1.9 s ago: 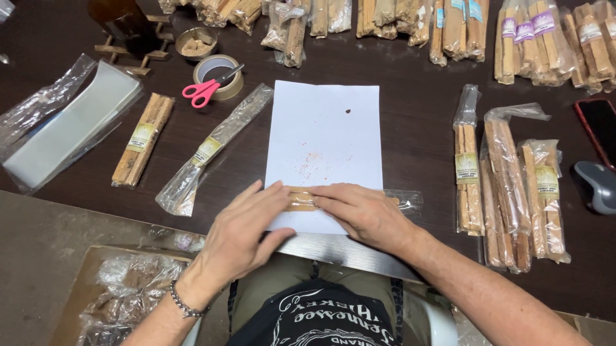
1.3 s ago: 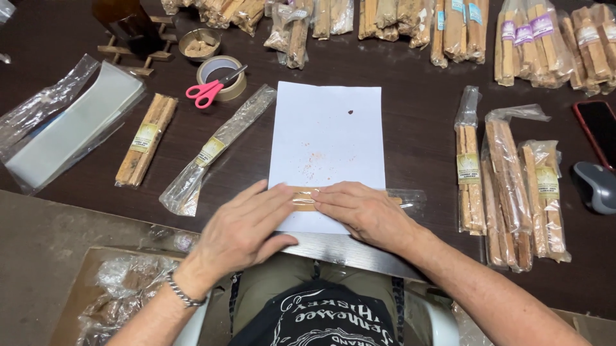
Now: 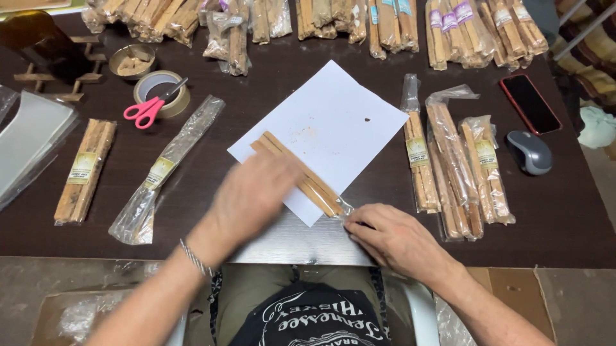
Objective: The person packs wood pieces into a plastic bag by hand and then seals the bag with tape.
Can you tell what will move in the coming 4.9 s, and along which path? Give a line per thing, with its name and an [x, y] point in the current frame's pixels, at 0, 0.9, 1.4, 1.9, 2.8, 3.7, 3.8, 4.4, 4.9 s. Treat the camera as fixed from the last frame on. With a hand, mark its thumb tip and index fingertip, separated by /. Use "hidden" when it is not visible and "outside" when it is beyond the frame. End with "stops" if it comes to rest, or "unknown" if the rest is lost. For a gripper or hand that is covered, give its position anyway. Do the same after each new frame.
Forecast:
left hand: [292, 177]/[304, 173] [329, 226]/[345, 219] [343, 242]/[348, 231] [338, 231]/[350, 226] [336, 237]/[329, 236] [332, 245]/[324, 244] [328, 239]/[329, 246] [290, 228]/[291, 225] [283, 206]/[294, 190]
right hand: [352, 235]/[348, 230] [352, 252]/[342, 240] [385, 225]/[362, 209] [372, 212]/[351, 204] [350, 230]/[351, 214] [349, 238]/[345, 209] [353, 234]/[348, 215] [346, 248]/[328, 251] [326, 201]/[321, 199]

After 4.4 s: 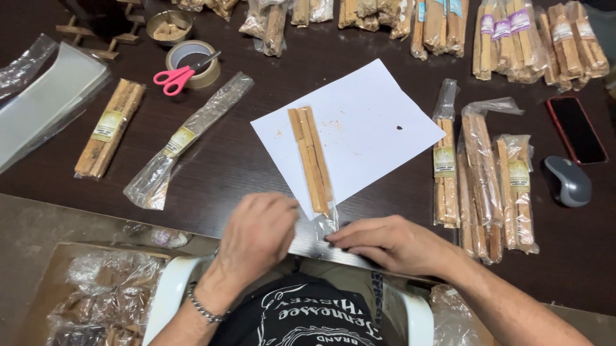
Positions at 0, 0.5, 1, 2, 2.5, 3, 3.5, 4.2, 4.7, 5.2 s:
unlabelled clear bag of wood sticks: [312, 163] [309, 161] [312, 152] stops
left hand: [297, 219]/[298, 216] [294, 196]/[307, 181] [283, 206]/[297, 199] [308, 212]/[305, 215] [300, 215]/[299, 218] [314, 230]/[325, 224] [313, 220]/[322, 215] [311, 199]/[314, 186] [310, 207]/[304, 205] [308, 194]/[309, 191]
right hand: [351, 249]/[332, 249] [338, 197]/[333, 195] [331, 186]/[320, 185] [309, 194]/[300, 171] [304, 210]/[297, 181] [304, 209]/[297, 178] [307, 210]/[304, 183] [307, 209]/[320, 203] [313, 197]/[321, 203] [315, 198]/[322, 202]

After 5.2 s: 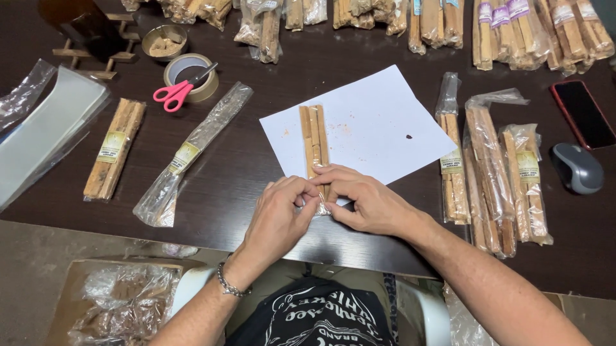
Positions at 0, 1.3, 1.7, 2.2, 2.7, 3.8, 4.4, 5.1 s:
left hand: [317, 203]/[318, 199] [322, 277]/[327, 272] [321, 275]/[327, 280] [324, 285]/[331, 291] [328, 234]/[334, 243] [321, 201]/[319, 217] [328, 199]/[313, 205] [327, 201]/[327, 186]

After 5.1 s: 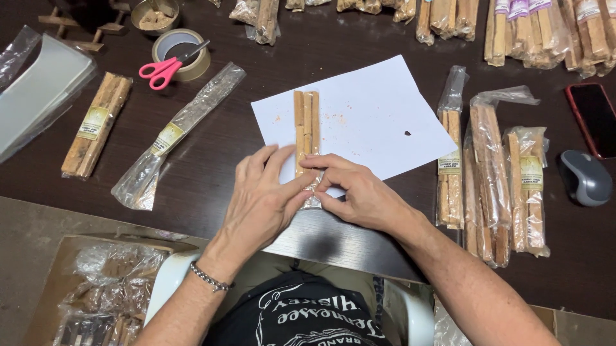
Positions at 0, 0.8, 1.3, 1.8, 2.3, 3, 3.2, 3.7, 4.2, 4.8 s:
unlabelled clear bag of wood sticks: [308, 149] [307, 150] [305, 149] [310, 149] [284, 104] [301, 129] [295, 133] [294, 147] stops
empty clear bag with yellow label: [171, 136] [171, 136] [171, 136] [171, 136] [171, 136] [171, 136] [171, 136] [172, 133] [253, 114] [343, 82]
left hand: [311, 194]/[313, 178] [313, 231]/[317, 187] [313, 238]/[323, 183] [315, 167]/[321, 165] [283, 118]/[302, 80] [303, 136]/[303, 114] [296, 133]/[293, 114] [191, 122]/[158, 101] [257, 135]/[248, 116] [316, 124]/[316, 118]
right hand: [316, 196]/[319, 195] [345, 157]/[335, 147] [345, 158]/[334, 148] [361, 143]/[354, 131] [363, 139]/[367, 112] [296, 192]/[292, 174] [314, 184]/[324, 153] [349, 217]/[340, 186] [261, 122]/[267, 95] [371, 42]/[393, 16]

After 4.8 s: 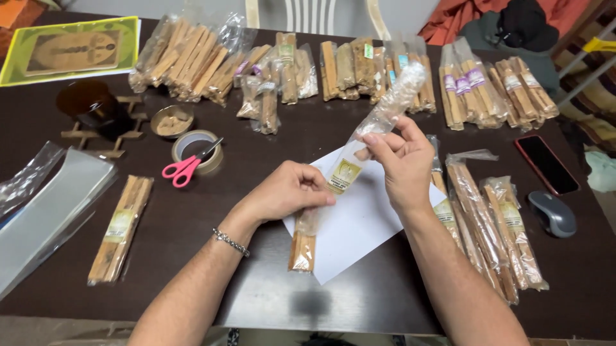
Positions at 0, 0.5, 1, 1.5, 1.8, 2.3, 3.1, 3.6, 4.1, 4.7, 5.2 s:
empty clear bag with yellow label: [348, 167] [371, 128] [348, 81] [348, 83] [350, 83] [351, 85] [352, 80] [357, 91] [341, 112] [347, 120] [349, 120]
left hand: [330, 202]/[328, 197] [362, 119]/[359, 126] [344, 89]/[341, 96] [352, 97]/[350, 106] [354, 100]/[351, 108] [350, 101]/[348, 102] [351, 102]/[348, 105] [337, 83]/[358, 101] [355, 121]/[356, 135] [354, 130]/[358, 138] [358, 125]/[361, 130]
right hand: [368, 136]/[380, 116] [380, 99]/[409, 43] [363, 99]/[363, 92] [364, 98]/[366, 93] [370, 98]/[364, 92] [375, 96]/[369, 96] [364, 95]/[373, 81] [370, 89]/[371, 91] [351, 108]/[354, 111] [357, 106]/[358, 109] [359, 108]/[358, 111]

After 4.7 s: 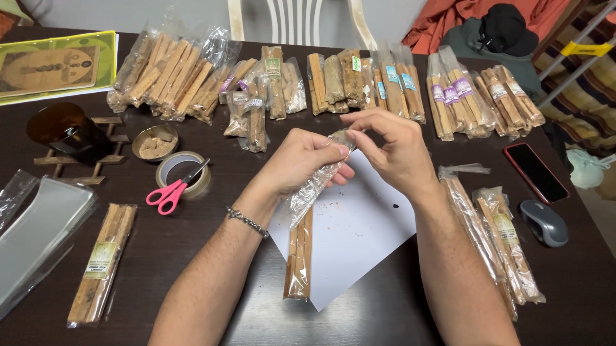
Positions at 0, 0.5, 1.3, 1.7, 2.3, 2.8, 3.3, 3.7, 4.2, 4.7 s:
empty clear bag with yellow label: [339, 144] [341, 145] [343, 141] [348, 145] [353, 143] [348, 140] [352, 141] [356, 142] [359, 143] [363, 142]
left hand: [346, 153]/[350, 160] [351, 149]/[353, 152] [346, 142]/[355, 128] [350, 145]/[361, 129] [350, 149]/[358, 135] [363, 145]/[355, 156] [357, 150]/[363, 153] [359, 153]/[363, 156] [360, 155]/[364, 160] [361, 157]/[363, 164]
right hand: [348, 129]/[349, 133] [350, 131]/[349, 134] [348, 132]/[343, 123] [351, 124]/[349, 127] [360, 115]/[357, 120] [354, 120]/[354, 128] [357, 118]/[358, 125] [363, 116]/[363, 125] [366, 113]/[367, 122] [375, 109]/[375, 117]

